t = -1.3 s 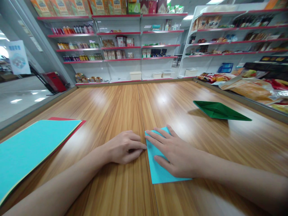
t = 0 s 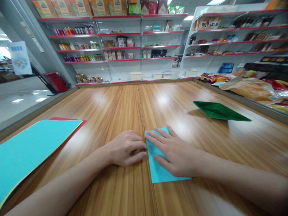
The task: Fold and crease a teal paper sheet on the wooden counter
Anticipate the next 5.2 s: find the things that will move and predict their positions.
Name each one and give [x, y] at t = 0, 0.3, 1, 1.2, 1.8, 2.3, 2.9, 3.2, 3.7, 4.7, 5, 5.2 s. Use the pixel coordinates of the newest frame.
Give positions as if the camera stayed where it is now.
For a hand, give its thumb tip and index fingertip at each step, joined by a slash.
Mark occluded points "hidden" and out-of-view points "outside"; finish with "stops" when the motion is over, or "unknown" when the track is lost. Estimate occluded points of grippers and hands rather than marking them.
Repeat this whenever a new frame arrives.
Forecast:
folded teal paper sheet: [165, 154] [165, 154] [165, 154] [165, 154] [165, 154] [165, 154] [170, 172] [170, 170] [155, 126] [150, 133] stops
left hand: [145, 155]/[147, 151] [148, 161]/[147, 153] [143, 152]/[147, 151] [143, 152]/[147, 152] [143, 153]/[149, 153] [144, 153]/[150, 152] [150, 160]/[152, 152] [147, 149]/[151, 143] [128, 115]/[140, 119] [141, 128]/[140, 131] [140, 128]/[138, 134] [141, 129]/[140, 132]
right hand: [156, 158]/[146, 137] [156, 158]/[146, 137] [156, 158]/[147, 137] [156, 158]/[147, 137] [156, 158]/[147, 137] [156, 151]/[150, 135] [159, 157]/[170, 141] [159, 145]/[167, 138] [174, 120]/[174, 120] [166, 120]/[165, 119] [165, 121]/[161, 126] [165, 121]/[162, 127]

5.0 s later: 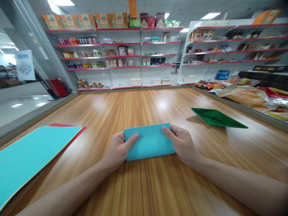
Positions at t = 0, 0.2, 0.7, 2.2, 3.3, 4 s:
folded teal paper sheet: [148, 142] [149, 142] [149, 142] [149, 142] [149, 149] [146, 171]
left hand: [139, 135]/[137, 141] [140, 136]/[139, 140] [139, 135]/[136, 144] [135, 133]/[132, 144] [138, 140]/[135, 150] [147, 152]/[130, 159]
right hand: [163, 128]/[160, 133] [164, 129]/[161, 134] [164, 128]/[163, 134] [168, 126]/[173, 139] [165, 128]/[173, 141] [157, 139]/[157, 149]

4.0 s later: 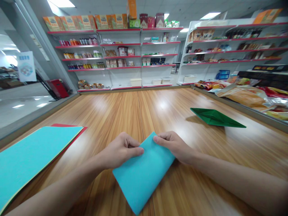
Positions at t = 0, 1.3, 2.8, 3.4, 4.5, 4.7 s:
folded teal paper sheet: [144, 169] [145, 152] [147, 150] [146, 145] [144, 135] [144, 134]
left hand: [146, 151]/[129, 158] [139, 139]/[138, 147] [140, 137]/[139, 146] [137, 134]/[137, 142] [134, 131]/[131, 142] [134, 130]/[129, 144]
right hand: [155, 139]/[156, 149] [160, 128]/[159, 141] [157, 142]/[159, 164] [154, 148]/[161, 173] [157, 143]/[168, 163] [157, 140]/[166, 158]

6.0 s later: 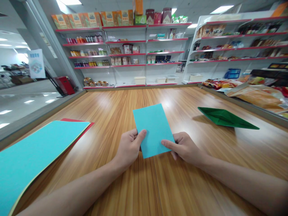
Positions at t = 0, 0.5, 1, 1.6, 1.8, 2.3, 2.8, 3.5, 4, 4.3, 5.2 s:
folded teal paper sheet: [153, 131] [152, 132] [157, 141] [154, 146] [154, 148] [156, 158] [154, 160] [155, 160] [155, 163] [151, 165] [159, 159]
left hand: [147, 131]/[146, 140] [141, 127]/[138, 140] [145, 132]/[141, 144] [145, 126]/[139, 140] [145, 124]/[138, 138] [149, 130]/[141, 144] [146, 131]/[139, 143] [147, 131]/[140, 144] [152, 131]/[144, 142] [146, 123]/[141, 136] [148, 132]/[144, 140]
right hand: [162, 142]/[174, 157] [161, 152]/[171, 170] [164, 148]/[172, 166] [159, 153]/[171, 173] [157, 162]/[172, 181] [161, 175]/[172, 195] [162, 166]/[175, 188] [171, 158]/[185, 185] [178, 147]/[191, 174] [167, 140]/[174, 162] [168, 134]/[176, 151]

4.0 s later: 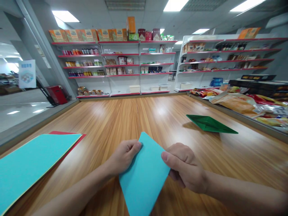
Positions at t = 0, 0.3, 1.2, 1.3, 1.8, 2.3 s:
folded teal paper sheet: [144, 174] [141, 176] [149, 169] [148, 167] [158, 192] [148, 196]
left hand: [142, 141]/[135, 153] [137, 134]/[132, 147] [139, 142]/[136, 150] [140, 142]/[135, 152] [142, 151]/[137, 164] [144, 147]/[134, 158]
right hand: [164, 155]/[177, 182] [156, 149]/[164, 171] [158, 143]/[167, 159] [157, 145]/[164, 160] [153, 162]/[163, 173] [148, 173]/[167, 183]

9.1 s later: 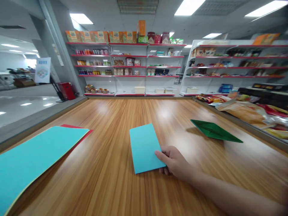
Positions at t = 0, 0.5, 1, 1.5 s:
folded teal paper sheet: [146, 149] [147, 149] [145, 146] [143, 167]
right hand: [156, 152]/[158, 164] [155, 152]/[158, 165] [157, 152]/[160, 164] [152, 156]/[164, 166]

